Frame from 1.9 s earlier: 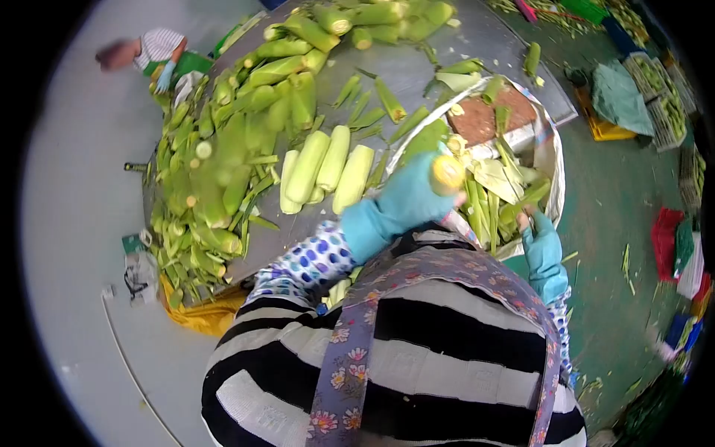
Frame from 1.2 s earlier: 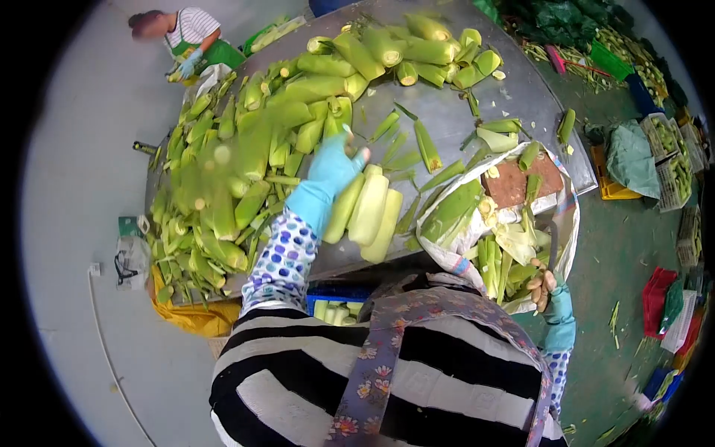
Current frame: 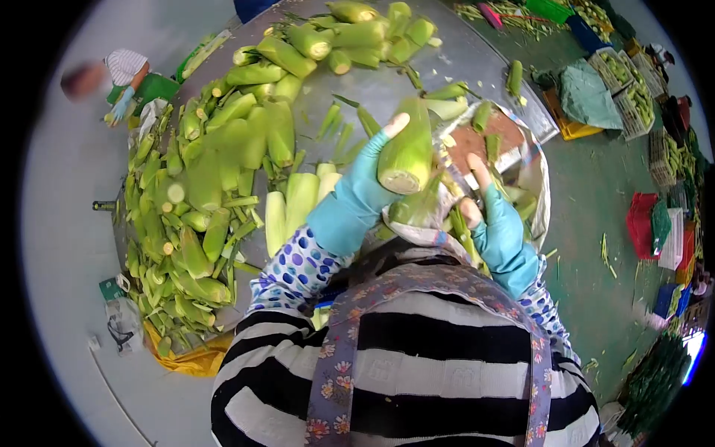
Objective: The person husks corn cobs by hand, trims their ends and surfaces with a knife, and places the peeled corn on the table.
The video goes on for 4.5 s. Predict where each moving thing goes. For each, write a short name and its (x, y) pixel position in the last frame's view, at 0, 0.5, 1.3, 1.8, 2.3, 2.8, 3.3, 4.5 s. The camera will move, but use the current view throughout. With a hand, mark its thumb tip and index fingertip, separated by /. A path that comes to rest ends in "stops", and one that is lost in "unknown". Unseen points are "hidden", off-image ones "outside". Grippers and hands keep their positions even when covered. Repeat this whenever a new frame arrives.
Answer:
small curved knife: (452, 177) (471, 207) (460, 242) (484, 214) (506, 188) (509, 221) (546, 188) (509, 217)
ear of corn: (407, 148) (488, 234) (486, 227) (481, 250) (500, 243) (494, 244) (490, 222) (496, 236)
left hand: (400, 116)/(429, 120) (471, 182)/(492, 193) (462, 187)/(486, 185) (470, 213)/(484, 216) (494, 232)/(495, 226) (491, 262)/(490, 220) (480, 243)/(470, 199) (492, 239)/(491, 213)
right hand: (469, 203)/(483, 158) (492, 239)/(496, 197) (483, 269)/(493, 222) (543, 227)/(552, 199) (495, 222)/(485, 214) (494, 225)/(492, 217) (505, 224)/(501, 215) (490, 224)/(492, 215)

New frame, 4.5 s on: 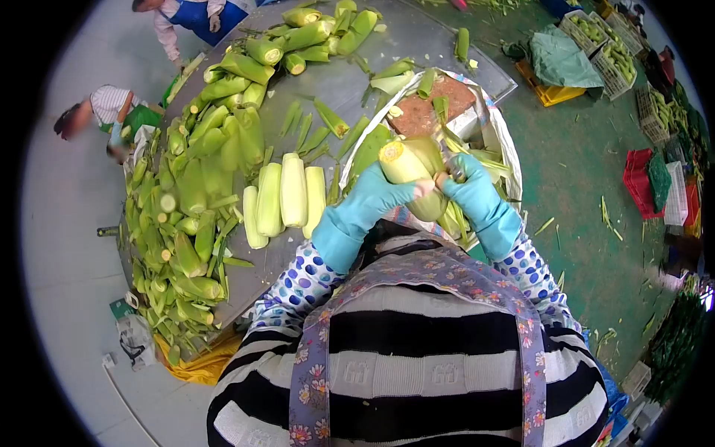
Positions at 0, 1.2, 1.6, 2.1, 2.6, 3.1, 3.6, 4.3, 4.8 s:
small curved knife: (455, 170) hidden hidden (458, 149) (461, 183) (439, 145) (410, 171) (401, 169) (413, 151)
ear of corn: (407, 171) (300, 171) (239, 205) (242, 205) stops
ear of corn: (264, 50) (264, 50) (264, 50) (264, 50) (261, 50) (245, 79) (418, 159) (414, 173) (381, 170)
left hand: (423, 185)/(425, 164) (292, 142)/(312, 140) (253, 192)/(234, 186) (252, 96)/(249, 99) (252, 56)/(241, 72) (237, 72)/(252, 66) (405, 129)/(431, 126) (411, 135)/(438, 139) (361, 145)/(399, 159)
right hand: (435, 180)/(437, 171) (522, 163)/(518, 155) (490, 189)/(492, 182) (460, 182)/(459, 171) (455, 210)/(458, 198) (440, 167)/(443, 148) (437, 196)/(441, 143) (438, 200)/(435, 158) (452, 154)/(457, 134)

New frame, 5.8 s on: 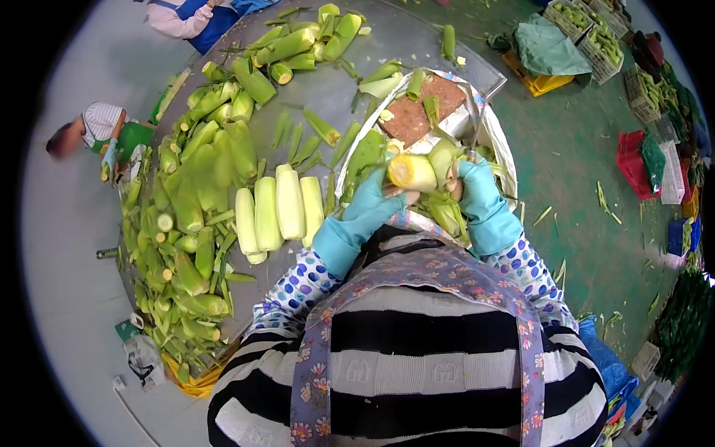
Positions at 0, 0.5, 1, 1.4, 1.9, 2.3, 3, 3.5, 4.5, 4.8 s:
small curved knife: (477, 132) (558, 152) (430, 149) (438, 151) (464, 116) (539, 140) (463, 136) (466, 128) (420, 181) (477, 143)
ear of corn: (413, 173) (337, 149) (405, 180) (404, 177) (402, 161) (351, 164) (409, 177) (381, 181) (420, 215) (422, 215)
left hand: (423, 200)/(413, 161) (314, 145)/(325, 140) (408, 173)/(400, 151) (407, 180)/(398, 149) (407, 184)/(398, 148) (340, 155)/(340, 146) (411, 172)/(402, 156) (369, 184)/(365, 160) (436, 234)/(434, 217) (438, 239)/(438, 226)
right hand: (446, 164)/(446, 160) (531, 159)/(528, 159) (424, 187)/(419, 168) (425, 177)/(429, 171) (445, 164)/(437, 159) (508, 155)/(505, 150) (438, 153)/(444, 143) (464, 157)/(470, 149) (420, 200)/(414, 193) (468, 154)/(454, 157)

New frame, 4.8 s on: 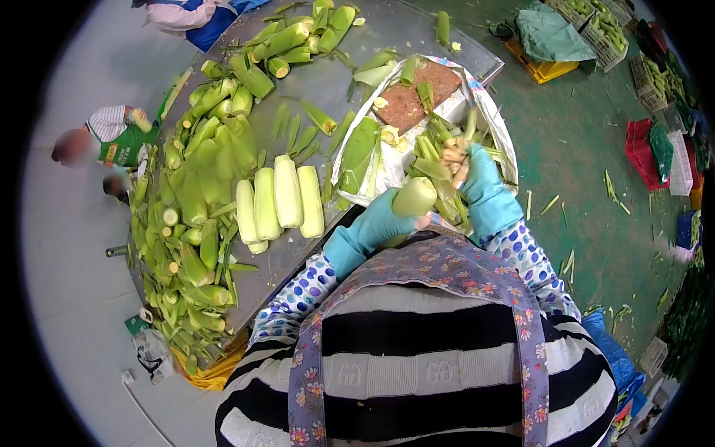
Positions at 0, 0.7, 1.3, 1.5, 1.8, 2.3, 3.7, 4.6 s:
small curved knife: (470, 126) (407, 188) (456, 156) (468, 155) (488, 154) (479, 160) (467, 167) (458, 162)
ear of corn: (413, 199) (404, 198) (399, 210) (379, 194) (247, 205) (265, 204) stops
left hand: (429, 223)/(430, 210) (424, 221)/(418, 190) (416, 231)/(402, 185) (392, 217)/(372, 176) (245, 200)/(249, 186) (237, 196)/(240, 179) (329, 304)/(360, 281) (322, 324)/(345, 298)
right hand: (462, 138)/(448, 141) (436, 202)/(428, 181) (470, 178)/(465, 170) (491, 163)/(485, 157) (489, 179)/(487, 174) (481, 179)/(478, 175) (475, 189)/(475, 180) (464, 184)/(461, 170)

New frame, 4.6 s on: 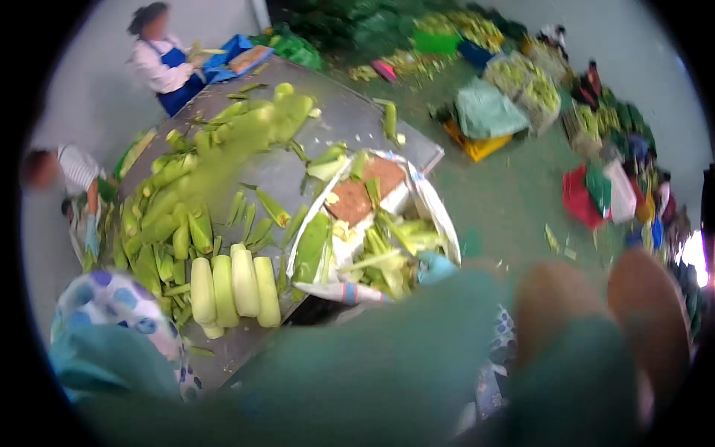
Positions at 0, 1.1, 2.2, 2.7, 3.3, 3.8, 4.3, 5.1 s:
small curved knife: (404, 251) (427, 284) (345, 215) (352, 230) (360, 248) hidden hidden hidden
ear of corn: hidden (255, 123) (348, 221) (310, 245) (335, 236) (331, 240) (341, 249) (332, 245)
left hand: (325, 398)/(346, 374) (268, 129)/(253, 115) (339, 191)/(359, 194) (286, 227)/(336, 232) (328, 237)/(348, 219) (321, 244)/(344, 222) (314, 242)/(350, 229) (331, 240)/(346, 226)
right hand: (411, 271)/(407, 258) (430, 309)/(435, 299) (366, 242)/(365, 202) (434, 206)/(433, 187) (388, 276)/(379, 243) (394, 280)/(378, 239) (379, 276)/(372, 231) (394, 261)/(377, 231)

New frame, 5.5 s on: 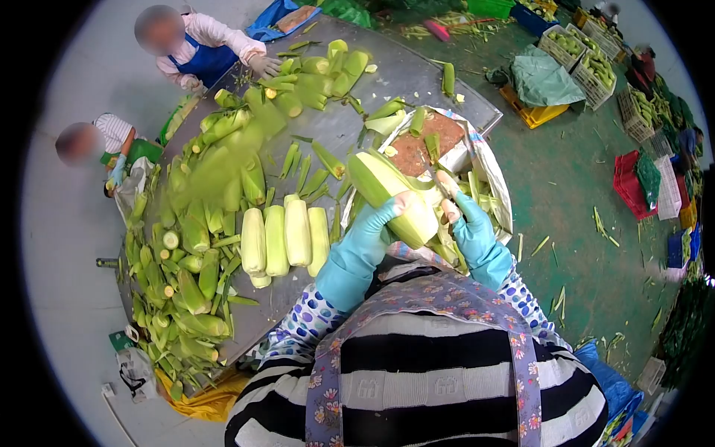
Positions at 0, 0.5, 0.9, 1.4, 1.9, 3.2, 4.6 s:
small curved knife: hidden hidden (421, 193) (427, 196) (455, 176) (480, 167) (473, 169)
ear of corn: (392, 199) (388, 213) (404, 214) (405, 220) (408, 230) (385, 201) (409, 216)
left hand: (401, 202)/(408, 189) (399, 233)/(406, 205) (415, 234)/(423, 202) (413, 248)/(422, 204) (412, 263)/(427, 213) (362, 184)/(375, 167) (433, 233)/(427, 203)
right hand: (452, 202)/(441, 179) (478, 197)/(480, 179) (429, 221)/(428, 210) (431, 228)/(424, 209) (438, 229)/(433, 220) (481, 193)/(478, 180) (451, 213)/(448, 211)

